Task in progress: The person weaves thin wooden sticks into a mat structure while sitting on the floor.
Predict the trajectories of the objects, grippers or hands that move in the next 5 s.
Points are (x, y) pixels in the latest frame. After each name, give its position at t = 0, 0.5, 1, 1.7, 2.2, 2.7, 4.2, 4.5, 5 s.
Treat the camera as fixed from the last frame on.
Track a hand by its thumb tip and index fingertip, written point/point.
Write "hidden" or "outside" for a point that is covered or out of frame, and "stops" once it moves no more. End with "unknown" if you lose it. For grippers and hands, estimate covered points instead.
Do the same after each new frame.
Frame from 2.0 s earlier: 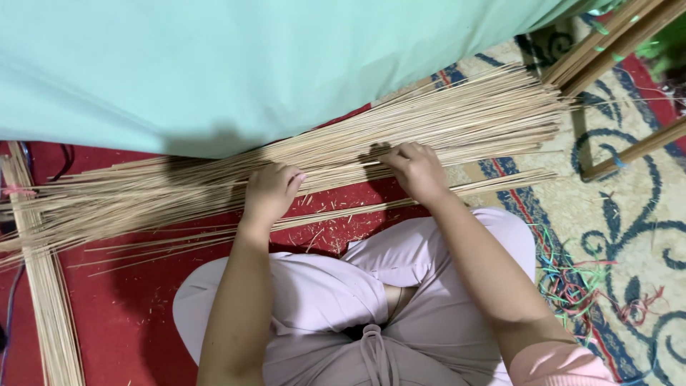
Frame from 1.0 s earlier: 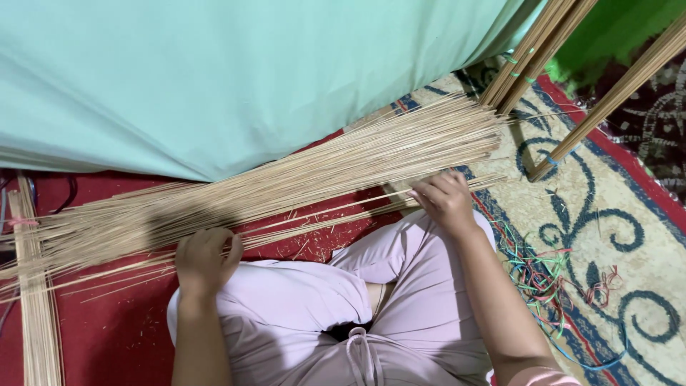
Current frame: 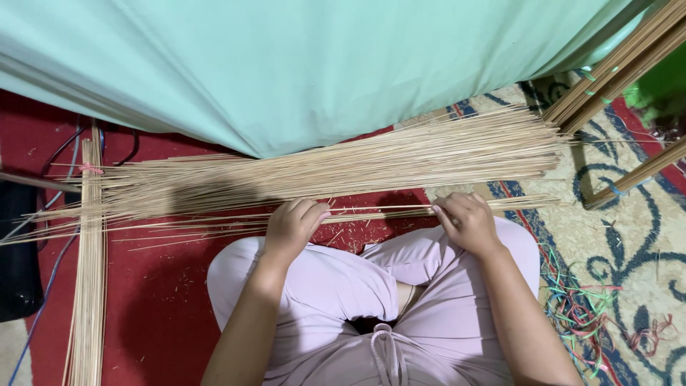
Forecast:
thin wooden stick: (289, 212) (360, 200) (434, 212) (428, 212) (450, 221) (450, 209) (368, 208) (340, 209) (304, 210)
left hand: (327, 213)/(325, 210) (323, 206)/(323, 203) (345, 210)/(343, 208) (350, 212)/(350, 210) (351, 213)/(349, 212) (338, 208)/(339, 209) (328, 213)/(330, 211) (337, 216)/(335, 213) (331, 215)/(329, 211)
right hand: (434, 208)/(435, 205) (432, 202)/(429, 197) (413, 213)/(406, 210) (414, 214)/(403, 213) (411, 218)/(401, 214) (435, 214)/(435, 201) (416, 211)/(412, 207) (416, 209)/(412, 206) (423, 209)/(418, 205)

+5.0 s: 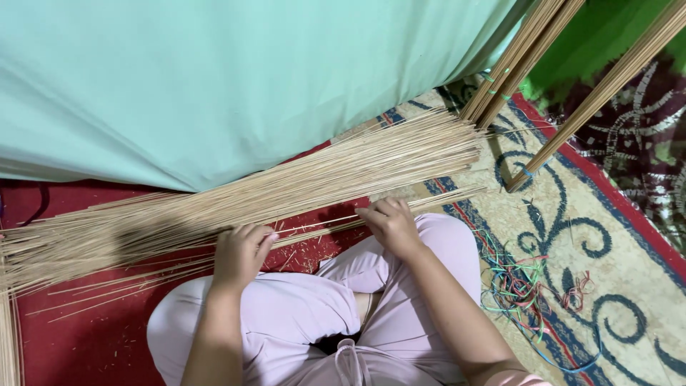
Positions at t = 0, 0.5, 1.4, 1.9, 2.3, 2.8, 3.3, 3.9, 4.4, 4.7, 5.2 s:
thin wooden stick: (247, 237) (232, 227) (202, 237) (203, 240) (202, 241) (196, 244) (198, 244) (195, 244) (194, 243) (203, 238) (190, 244)
left hand: (276, 237)/(274, 233) (254, 226)/(250, 221) (255, 225)/(255, 225) (273, 230)/(272, 229) (275, 230)/(274, 229) (278, 230)/(278, 230) (278, 231)/(279, 229) (278, 230)/(280, 230) (280, 229)/(281, 228) (272, 226)/(271, 225) (287, 232)/(285, 226)
right hand: (365, 216)/(359, 213) (368, 207)/(364, 204) (394, 198)/(392, 193) (384, 203)/(385, 200) (373, 207)/(370, 204) (364, 217)/(359, 215) (362, 218)/(363, 218) (367, 221)/(369, 215) (363, 215)/(366, 214) (378, 204)/(379, 203) (361, 222)/(357, 216)

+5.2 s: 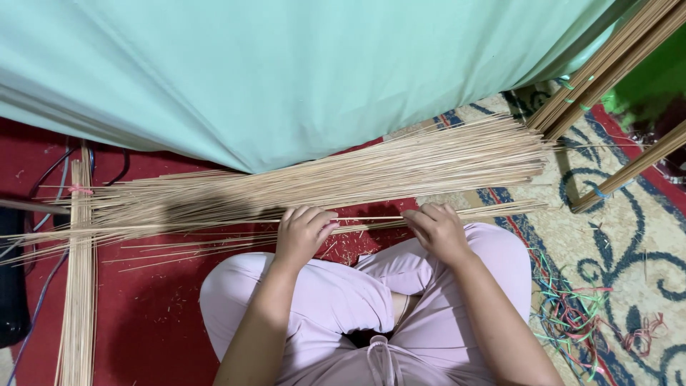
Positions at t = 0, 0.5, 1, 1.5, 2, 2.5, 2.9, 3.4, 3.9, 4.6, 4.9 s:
thin wooden stick: (247, 222) (245, 221) (269, 231) (272, 223) (265, 222) (271, 223) (278, 230) (281, 229) (276, 220) stops
left hand: (336, 223)/(335, 217) (339, 221)/(337, 218) (363, 226)/(361, 229) (330, 207)/(330, 206) (277, 194)/(290, 201) (338, 220)/(335, 217) (350, 229)/(346, 224) (350, 227)/(347, 227) (336, 217)/(329, 218) (337, 219)/(335, 216) (334, 217)/(335, 216)

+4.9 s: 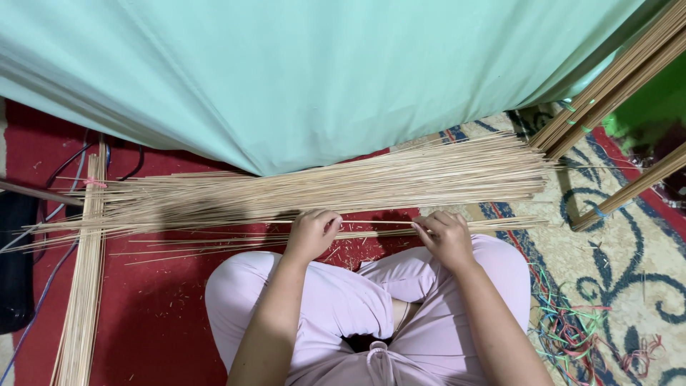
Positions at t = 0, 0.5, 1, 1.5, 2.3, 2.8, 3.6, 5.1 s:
thin wooden stick: (284, 222) (287, 222) (288, 223) (309, 219) (331, 228) (335, 234) hidden hidden
thin wooden stick: hidden hidden hidden hidden hidden hidden (328, 210) (293, 219)
left hand: (340, 221)/(340, 220) (341, 225)/(340, 226) (341, 225)/(339, 226) (353, 224)/(355, 216) (311, 233)/(314, 234) (324, 232)/(328, 232) (335, 213)/(336, 211) (286, 221)/(283, 221)
right hand: (415, 225)/(416, 223) (415, 226)/(415, 222) (413, 226)/(414, 221) (413, 219)/(411, 215) (423, 219)/(422, 221) (408, 232)/(403, 218) (409, 211)/(402, 204) (451, 208)/(450, 203)

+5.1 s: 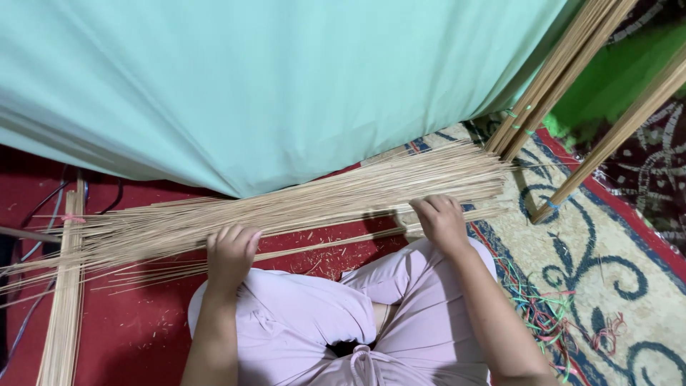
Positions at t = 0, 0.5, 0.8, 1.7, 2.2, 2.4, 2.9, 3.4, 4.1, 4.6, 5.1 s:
thin wooden stick: (268, 232) (271, 238) (300, 223) (336, 223) (382, 216) (397, 225) (409, 220) (410, 224) (407, 218) (395, 216) (376, 220)
left hand: (261, 234)/(258, 234) (313, 236)/(311, 235) (293, 226)/(289, 227) (298, 229)/(293, 227) (297, 229)/(293, 231) (308, 234)/(305, 233) (307, 234)/(303, 234) (307, 235)/(305, 234) (296, 232)/(293, 230) (233, 225)/(217, 251) (303, 239)/(293, 242)
right hand: (414, 209)/(412, 205) (385, 231)/(380, 226) (401, 217)/(398, 214) (397, 220)/(392, 219) (407, 216)/(403, 216) (390, 230)/(381, 227) (402, 227)/(390, 223) (397, 230)/(390, 226) (410, 218)/(406, 216) (444, 209)/(441, 207) (406, 221)/(402, 218)

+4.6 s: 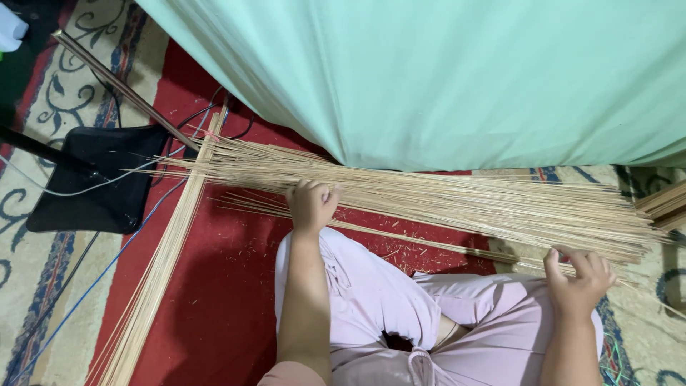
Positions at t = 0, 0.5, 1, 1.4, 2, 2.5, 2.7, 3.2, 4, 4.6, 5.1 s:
thin wooden stick: (504, 238) (480, 234) (439, 227) (413, 209) (361, 208) (363, 207) (365, 205) (369, 205) (375, 209) stops
left hand: (340, 187)/(320, 205) (399, 224)/(388, 223) (393, 212)/(383, 218) (379, 201)/(370, 203) (400, 225)/(394, 222) (392, 218)/(390, 215) (388, 214)/(387, 212) (379, 210)/(380, 208) (386, 214)/(388, 211) (391, 215)/(393, 212) (392, 216)/(395, 213)
right hand: (560, 251)/(557, 248) (511, 248)/(509, 243) (496, 246)/(495, 241) (514, 243)/(512, 238) (487, 245)/(483, 237) (494, 245)/(495, 242) (497, 243)/(499, 242) (519, 248)/(516, 242) (517, 250)/(516, 245) (511, 249)/(509, 246) (510, 249)/(509, 246)

